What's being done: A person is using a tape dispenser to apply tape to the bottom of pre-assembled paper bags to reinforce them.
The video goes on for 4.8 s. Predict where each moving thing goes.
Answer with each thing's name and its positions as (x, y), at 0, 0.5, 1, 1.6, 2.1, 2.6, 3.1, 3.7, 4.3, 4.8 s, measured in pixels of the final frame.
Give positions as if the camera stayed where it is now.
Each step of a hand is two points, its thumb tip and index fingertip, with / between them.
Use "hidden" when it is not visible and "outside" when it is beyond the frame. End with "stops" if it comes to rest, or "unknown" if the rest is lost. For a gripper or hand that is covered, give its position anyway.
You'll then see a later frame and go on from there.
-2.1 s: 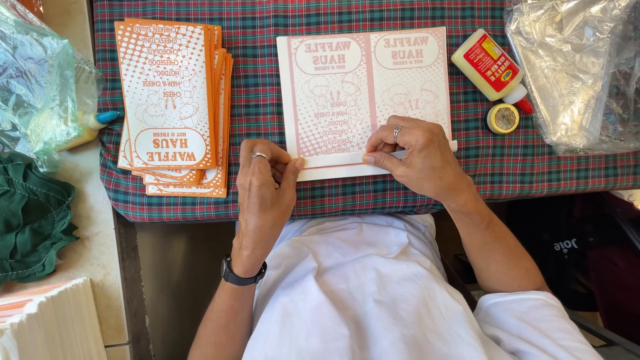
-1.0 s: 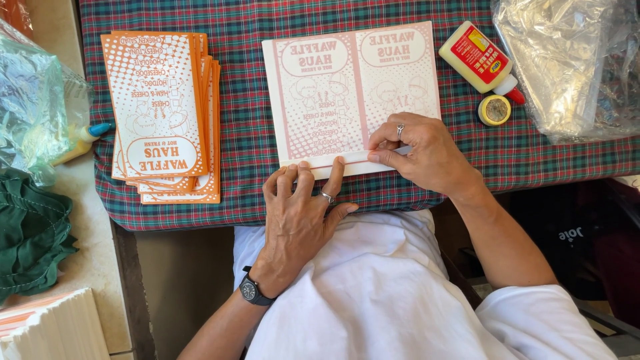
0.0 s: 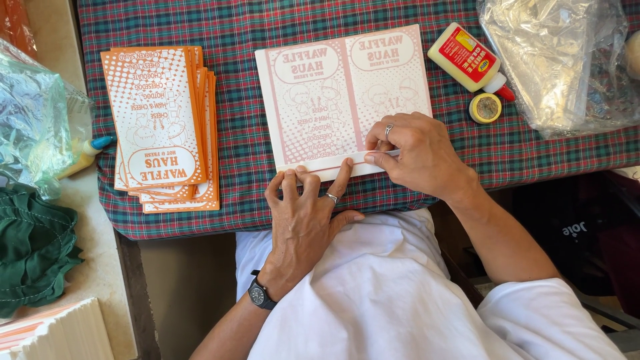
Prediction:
small round yellow tape roll: (485, 108) (485, 108) (485, 108) (485, 108) (485, 108) (485, 108) (485, 108) (488, 114) (427, 145) (419, 150)
right hand: (368, 153)/(365, 148) (376, 151)/(377, 149) (386, 153)/(391, 151) (398, 150)/(399, 148) (397, 148)/(404, 146) (408, 145)/(413, 142) (430, 139)/(432, 134) (470, 112)/(493, 109) (410, 160)/(419, 145) (403, 164)/(410, 149)

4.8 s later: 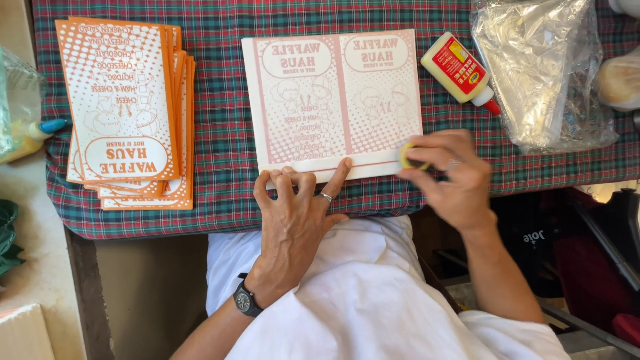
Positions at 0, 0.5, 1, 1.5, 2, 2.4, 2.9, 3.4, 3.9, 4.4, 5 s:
Waffle Haus printed paper bag sheet: (335, 101) (334, 100) (333, 101) (337, 101) (337, 105) (336, 107) (337, 107) (337, 111) (337, 110) (338, 111) (343, 113)
small round yellow tape roll: (413, 156) (387, 162) (403, 159) (334, 173) (314, 170) (314, 171) (263, 168) (239, 170) (240, 166) (232, 168) (222, 170)
left hand: (345, 219)/(349, 161) (344, 218)/(349, 162) (344, 221)/(348, 162) (348, 214)/(319, 171) (350, 220)/(319, 162) (335, 190)/(314, 162) (273, 175)/(257, 161) (253, 180)/(232, 165) (249, 174)/(235, 160) (254, 181)/(265, 184) (283, 185)/(270, 188)
right hand: (397, 169)/(405, 155) (373, 180)/(376, 165) (389, 177)/(392, 161) (320, 190)/(318, 170) (296, 187)/(301, 151) (346, 187)/(345, 171) (350, 182)/(346, 171) (351, 185)/(347, 176) (349, 186)/(344, 175) (346, 188)/(344, 176) (328, 179)/(328, 170)

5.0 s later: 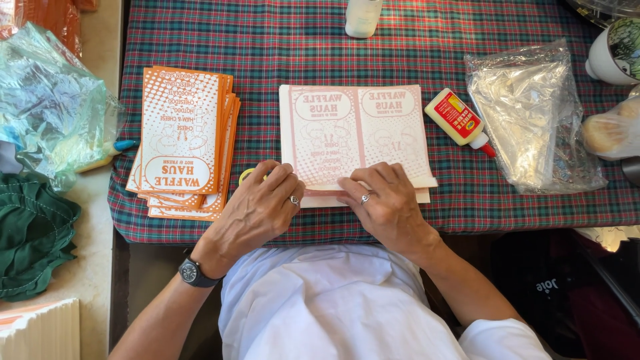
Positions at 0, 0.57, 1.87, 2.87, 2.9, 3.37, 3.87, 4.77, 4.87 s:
Waffle Haus printed paper bag sheet: (357, 138) (337, 141) (345, 120) (346, 117) (347, 117) (347, 118) (347, 119) (355, 119) (354, 119)
left hand: (302, 195)/(291, 197) (297, 193)/(309, 190) (388, 188)/(377, 182) (387, 179)/(377, 181) (387, 179)/(377, 181) (387, 179)/(379, 180) (387, 179)/(382, 167) (370, 184)/(360, 179) (370, 185)/(361, 180)
right hand: (341, 191)/(342, 184) (365, 183)/(363, 190) (395, 184)/(400, 183) (405, 180)/(407, 180) (405, 181)/(407, 181) (406, 184)/(407, 182) (423, 179)/(420, 182) (394, 212)/(391, 190) (388, 214)/(388, 188)

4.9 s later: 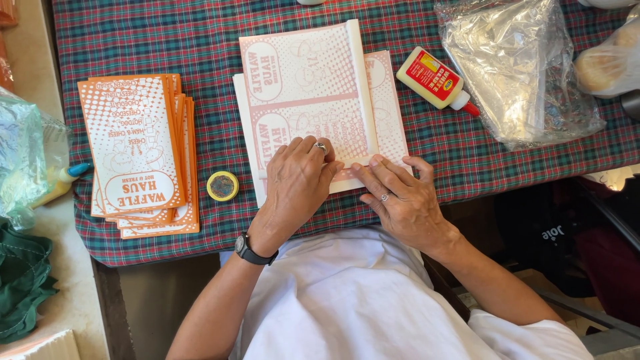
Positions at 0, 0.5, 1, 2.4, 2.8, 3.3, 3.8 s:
small round yellow tape roll: (222, 186) (222, 186) (222, 186) (222, 186) (232, 185) (276, 174) hidden
left hand: (339, 166)/(328, 163) (305, 169)/(290, 171) (274, 166)/(265, 177) (309, 193)/(304, 175) (242, 185)/(234, 174) (282, 186)/(281, 169) (259, 186)/(255, 171)
right hand: (359, 195)/(355, 168) (352, 197)/(349, 165) (345, 200)/(334, 170) (341, 201)/(331, 173) (342, 201)/(329, 173) stops

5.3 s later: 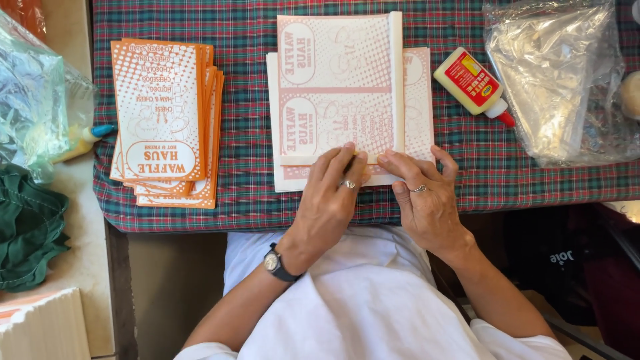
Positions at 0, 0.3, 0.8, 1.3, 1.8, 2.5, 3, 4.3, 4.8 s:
Waffle Haus printed paper bag sheet: (341, 90) (342, 89) (344, 89) (342, 87) (346, 84) (316, 106) (305, 136) (328, 196) (322, 202)
small round yellow tape roll: (354, 157) (246, 158) (359, 165) (418, 161) (421, 154) (379, 110) (413, 76) stops
left hand: (365, 170)/(365, 153) (250, 159)/(244, 143) (368, 187)/(345, 163) (359, 186)/(338, 160) (360, 183)/(338, 157) (375, 186)/(377, 171) (374, 193)/(371, 189) (331, 158)/(336, 154) (330, 162)/(333, 153)
right hand: (392, 183)/(386, 153) (391, 182)/(384, 152) (365, 194)/(365, 160) (405, 169)/(422, 168) (406, 161)/(416, 154) (366, 119)/(374, 106) (396, 126)/(398, 122) (376, 210)/(373, 191) (384, 206)/(388, 206)

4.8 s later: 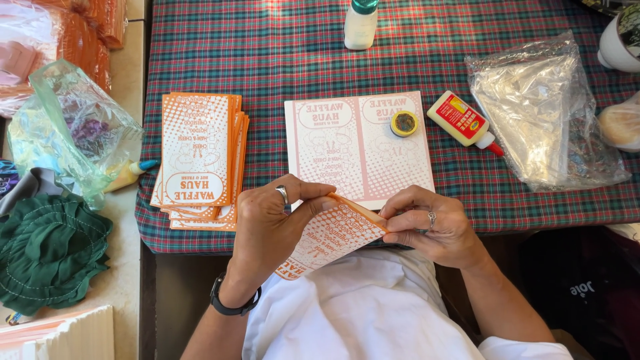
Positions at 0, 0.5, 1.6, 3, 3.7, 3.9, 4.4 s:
Waffle Haus printed paper bag sheet: (326, 232) (330, 230) (352, 112) (346, 147) stops
left hand: (331, 196)/(334, 188) (331, 201)/(332, 193) (340, 172)/(349, 168) (332, 201)/(333, 197) (325, 196)/(326, 194) (324, 198)/(325, 207) (332, 198)/(327, 200)
right hand: (382, 235)/(386, 235) (381, 230)/(382, 230) (414, 167)/(411, 164) (382, 192)/(372, 194) stops

